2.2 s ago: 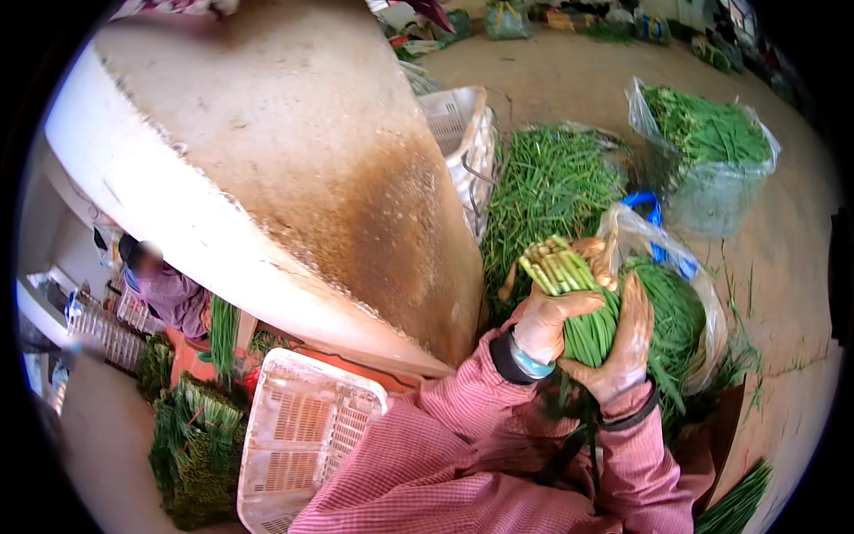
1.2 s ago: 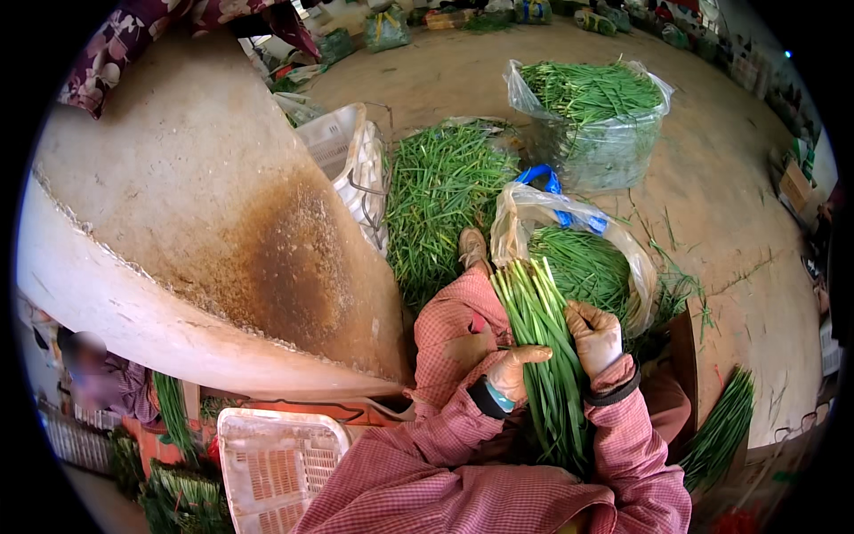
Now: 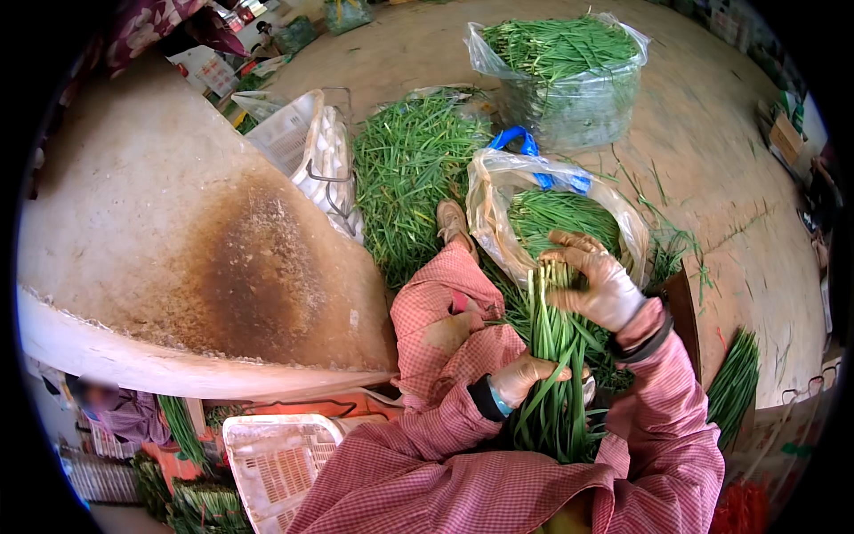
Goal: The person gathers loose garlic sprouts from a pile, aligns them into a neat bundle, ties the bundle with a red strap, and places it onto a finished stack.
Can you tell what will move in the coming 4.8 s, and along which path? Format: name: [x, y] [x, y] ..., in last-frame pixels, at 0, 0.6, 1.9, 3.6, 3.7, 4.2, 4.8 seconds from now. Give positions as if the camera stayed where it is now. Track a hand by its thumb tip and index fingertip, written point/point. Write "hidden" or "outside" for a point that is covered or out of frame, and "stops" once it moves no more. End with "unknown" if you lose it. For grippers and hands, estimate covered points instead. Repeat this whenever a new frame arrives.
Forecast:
bunch of green garlic sprouts: [552, 358] [561, 360] [543, 361] [395, 291] [465, 293] [624, 344] [647, 349]
left hand: [568, 371]/[584, 367] [567, 376]/[587, 368] [538, 372]/[567, 335] [404, 308]/[411, 276] [474, 323]/[472, 283] [645, 468]/[674, 440] [654, 274]/[651, 250]
right hand: [556, 280]/[556, 245] [637, 285]/[631, 290] [640, 298]/[638, 314] [417, 344]/[405, 262] [466, 342]/[462, 272] [626, 357]/[594, 325] [652, 375]/[622, 339]

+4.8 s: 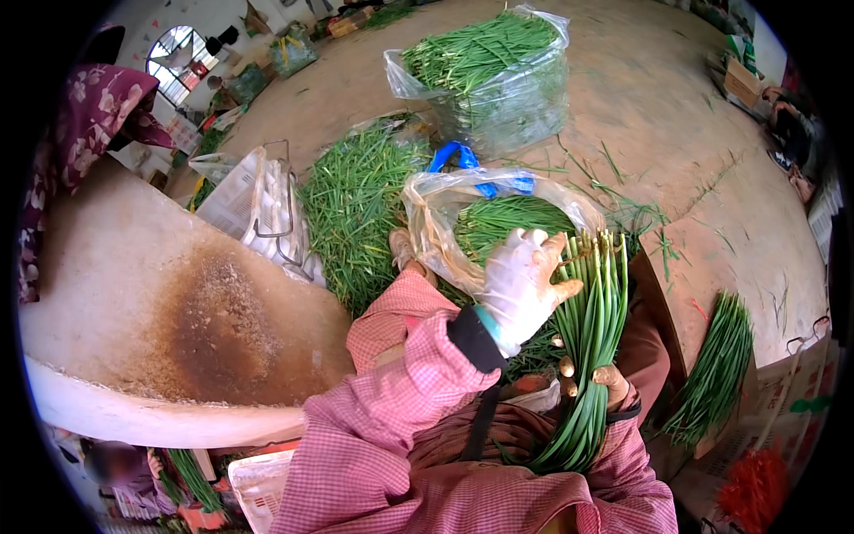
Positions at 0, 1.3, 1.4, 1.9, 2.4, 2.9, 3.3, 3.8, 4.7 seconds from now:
bunch of green garlic sprouts: [590, 347] [575, 356] [572, 350] [687, 335] [566, 342] [537, 355] [550, 339] [644, 335] [716, 368]
left hand: [573, 270]/[563, 245] [489, 270]/[475, 268] [491, 278]/[478, 274] [469, 276]/[466, 272] [493, 291]/[478, 287] [529, 268]/[523, 249] [527, 341]/[532, 303] [649, 348]/[650, 308] [520, 292]/[516, 273]
right hand: [598, 375]/[561, 340] [582, 390]/[549, 362] [581, 383]/[548, 353] [688, 356]/[670, 316] [566, 390]/[540, 366] [537, 396]/[517, 365] [536, 389]/[528, 361] [622, 382]/[633, 346] [748, 330]/[769, 316]

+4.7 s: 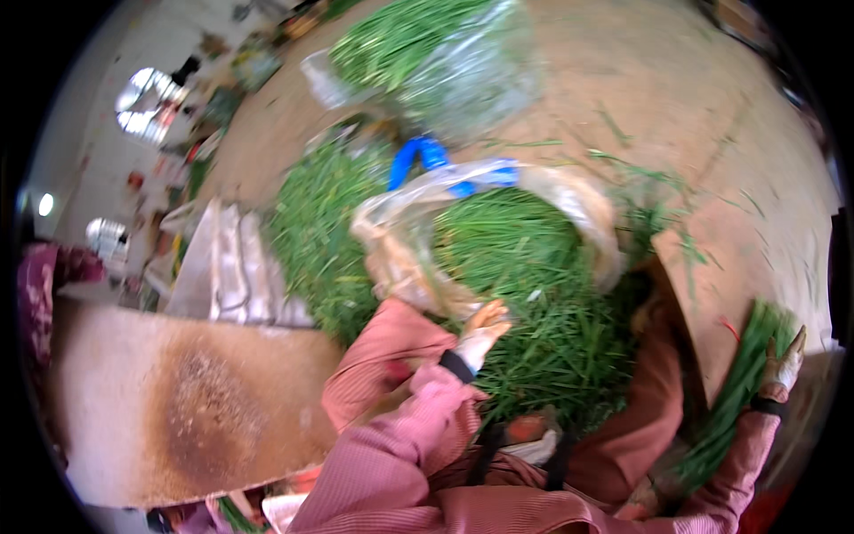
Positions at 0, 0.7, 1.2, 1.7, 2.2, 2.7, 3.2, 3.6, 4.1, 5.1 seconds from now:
bunch of green garlic sprouts: hidden [492, 219] [489, 226] [506, 232] [502, 227] [487, 242] [455, 280] [258, 417] [423, 409] [338, 419]
clear plastic bag with blue handles: [487, 238] [460, 239] [437, 243] [459, 246] [476, 241] stops
left hand: [504, 325]/[499, 300] [430, 230]/[411, 220] [411, 229]/[401, 224] [441, 229]/[451, 230] [416, 229]/[417, 221] [472, 238]/[473, 214] [448, 331]/[444, 253] [274, 413]/[279, 390] [435, 478]/[449, 445] [304, 380]/[333, 356]
right hand: [780, 339]/[804, 324] [477, 253]/[459, 226] [484, 244]/[477, 230] [496, 244]/[483, 236] [495, 235]/[488, 216] [475, 246]/[473, 231] [404, 273]/[401, 241] [264, 448]/[222, 379] [415, 411]/[429, 376] [441, 448]/[404, 405]

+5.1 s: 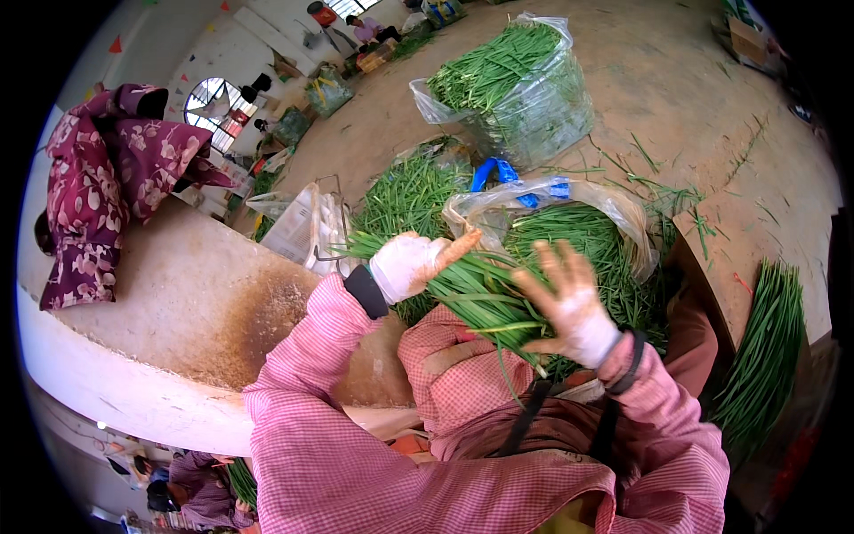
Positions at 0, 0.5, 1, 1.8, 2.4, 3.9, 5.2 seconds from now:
bunch of green garlic sprouts: [467, 284] [459, 290] [467, 286] [479, 367] [480, 395] [479, 349] [479, 303]
left hand: [435, 266]/[477, 230] [408, 271]/[439, 232] [428, 271]/[457, 237] [418, 393]/[435, 383] [462, 452]/[467, 442] [447, 409]/[455, 399] [419, 340]/[436, 329]
right hand: [535, 344]/[524, 270] [595, 328]/[594, 324] [519, 278]/[519, 263] [535, 323]/[530, 338] [522, 360]/[528, 325] [621, 284]/[621, 286] [502, 325]/[496, 296]

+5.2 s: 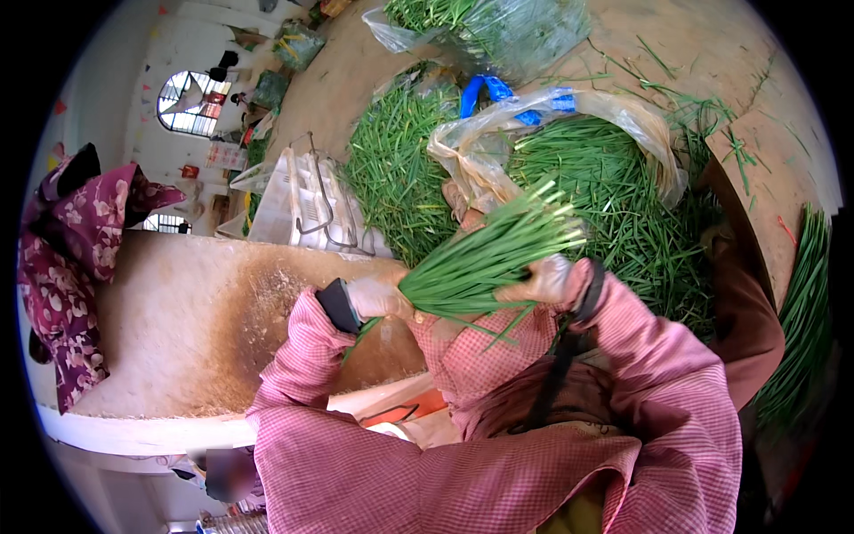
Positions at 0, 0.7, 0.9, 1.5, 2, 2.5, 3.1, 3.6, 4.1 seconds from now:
bunch of green garlic sprouts: [474, 264] [427, 275] [438, 279] [434, 280] [440, 289] [446, 302] [464, 277] [510, 354] [505, 361]
left hand: [410, 318]/[429, 301] [376, 261]/[412, 235] [381, 262]/[415, 229] [377, 264]/[402, 223] [379, 278]/[408, 251] [384, 289]/[399, 250] [393, 313]/[392, 264] [506, 389]/[518, 346] [500, 395]/[525, 383]
right hand: [503, 291]/[495, 252] [635, 271]/[636, 184] [560, 286]/[549, 269] [615, 295]/[617, 248] [632, 311]/[632, 274] [620, 260]/[628, 261] [524, 246]/[480, 255] [547, 285]/[491, 293] [533, 377]/[542, 328]

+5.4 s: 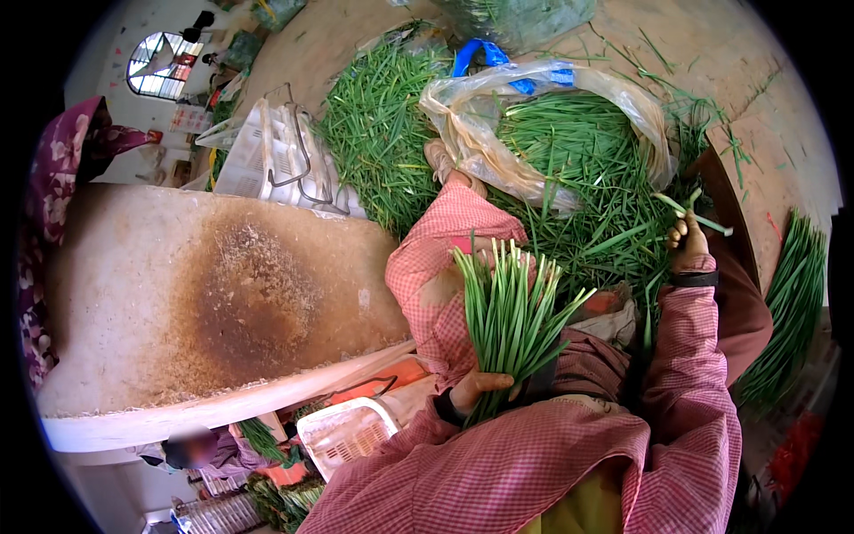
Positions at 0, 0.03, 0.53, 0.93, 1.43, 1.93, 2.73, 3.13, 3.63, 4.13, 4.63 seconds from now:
bunch of green garlic sprouts: [508, 328] [508, 327] [521, 302] [527, 321] [525, 313] [526, 320] [521, 324] [520, 328] [518, 321] [519, 344] [423, 213]
left hand: [509, 378]/[525, 361] [510, 378]/[525, 363] [511, 344]/[491, 303] [514, 376]/[552, 328] [536, 363]/[541, 334] [527, 371]/[530, 343] [530, 375]/[538, 340] [536, 333]/[549, 304] [541, 319]/[550, 282] [544, 315]/[559, 302] [373, 158]/[365, 135]
right hand: [678, 207]/[666, 214] [687, 208]/[675, 213] [563, 281]/[524, 257] [554, 261]/[520, 262] [543, 327]/[543, 288] [649, 214]/[645, 217] [567, 299]/[564, 253] [514, 280]/[506, 262] [600, 229]/[596, 226] [499, 282]/[482, 253] [625, 273]/[637, 217]

